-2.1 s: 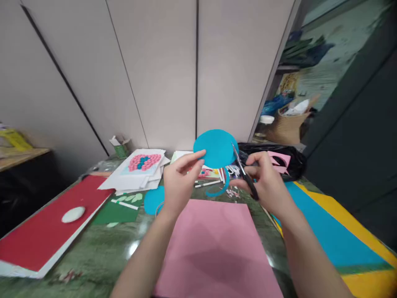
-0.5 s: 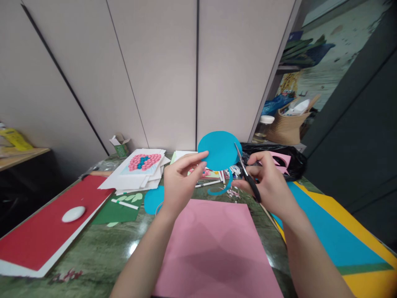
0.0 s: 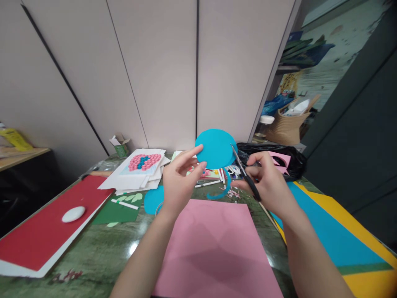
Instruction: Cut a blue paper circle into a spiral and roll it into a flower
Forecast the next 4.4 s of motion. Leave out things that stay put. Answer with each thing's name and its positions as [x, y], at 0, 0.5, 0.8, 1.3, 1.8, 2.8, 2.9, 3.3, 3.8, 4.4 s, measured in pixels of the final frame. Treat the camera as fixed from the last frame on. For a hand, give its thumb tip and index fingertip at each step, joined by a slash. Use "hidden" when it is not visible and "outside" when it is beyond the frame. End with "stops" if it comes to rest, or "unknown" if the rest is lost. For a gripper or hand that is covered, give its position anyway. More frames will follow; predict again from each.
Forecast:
blue paper circle: [216, 149] [222, 153] [223, 155] [222, 152] [221, 151] [223, 154] [223, 155] [222, 153] [220, 151] [218, 153]
left hand: [206, 162]/[202, 147] [211, 169]/[209, 148] [211, 170]/[210, 150] [208, 165]/[210, 154] [206, 164]/[208, 155] [212, 169]/[210, 152] [211, 169]/[211, 154] [209, 167]/[211, 158] [209, 166]/[207, 151] [212, 168]/[205, 148]

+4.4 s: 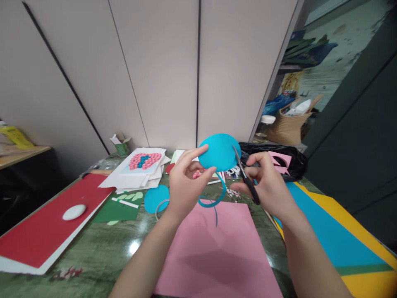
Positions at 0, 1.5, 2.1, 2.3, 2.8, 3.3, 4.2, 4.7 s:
left hand: [214, 168]/[207, 148] [210, 164]/[211, 156] [211, 165]/[206, 147] [213, 168]/[212, 150] [212, 168]/[214, 155] [209, 165]/[212, 159] [211, 166]/[207, 148] [214, 169]/[213, 152]

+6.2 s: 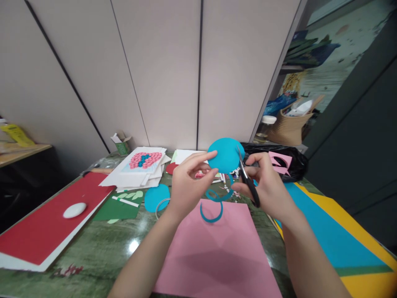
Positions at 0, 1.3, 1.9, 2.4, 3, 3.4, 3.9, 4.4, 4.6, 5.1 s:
left hand: [216, 170]/[217, 153] [212, 166]/[212, 151] [213, 166]/[209, 149] [215, 170]/[215, 152] [211, 167]/[214, 154] [213, 166]/[211, 149] [216, 169]/[215, 151] [215, 169]/[218, 157] [214, 167]/[217, 159] [208, 163]/[210, 155]

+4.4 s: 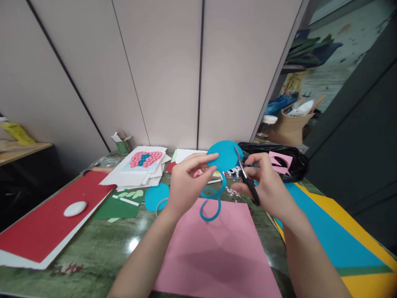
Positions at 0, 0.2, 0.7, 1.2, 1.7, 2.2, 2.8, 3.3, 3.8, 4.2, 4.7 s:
left hand: [215, 168]/[218, 156] [214, 166]/[217, 158] [208, 162]/[210, 154] [211, 163]/[204, 144] [217, 168]/[214, 150] [215, 167]/[216, 156] [212, 164]/[211, 152] [213, 166]/[208, 147] [218, 171]/[217, 152] [216, 169]/[218, 159] [214, 167]/[216, 159]

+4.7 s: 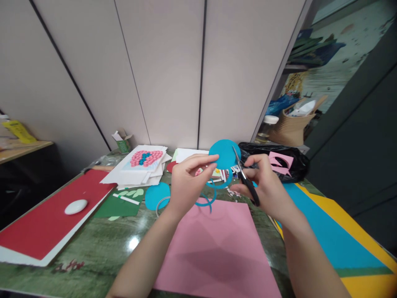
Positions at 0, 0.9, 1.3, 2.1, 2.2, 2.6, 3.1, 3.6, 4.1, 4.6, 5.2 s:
blue paper circle: [225, 155] [221, 153] [225, 156] [222, 153] [221, 152] [217, 152] [223, 158] [223, 155] [221, 154] [213, 153] [222, 160]
left hand: [216, 166]/[218, 157] [216, 165]/[213, 149] [219, 169]/[219, 152] [217, 165]/[216, 150] [216, 165]/[214, 149] [214, 163]/[210, 147] [220, 169]/[220, 151] [216, 165]/[220, 160] [212, 162]/[213, 153] [213, 163]/[206, 146] [220, 170]/[219, 153]

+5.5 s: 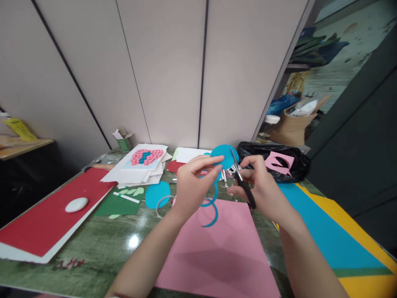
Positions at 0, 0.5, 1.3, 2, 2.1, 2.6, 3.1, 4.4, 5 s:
left hand: [221, 167]/[223, 159] [218, 163]/[220, 157] [222, 167]/[220, 152] [221, 167]/[223, 158] [222, 167]/[222, 155] [221, 166]/[218, 150] [221, 165]/[216, 149] [219, 164]/[217, 151] [220, 166]/[219, 151]

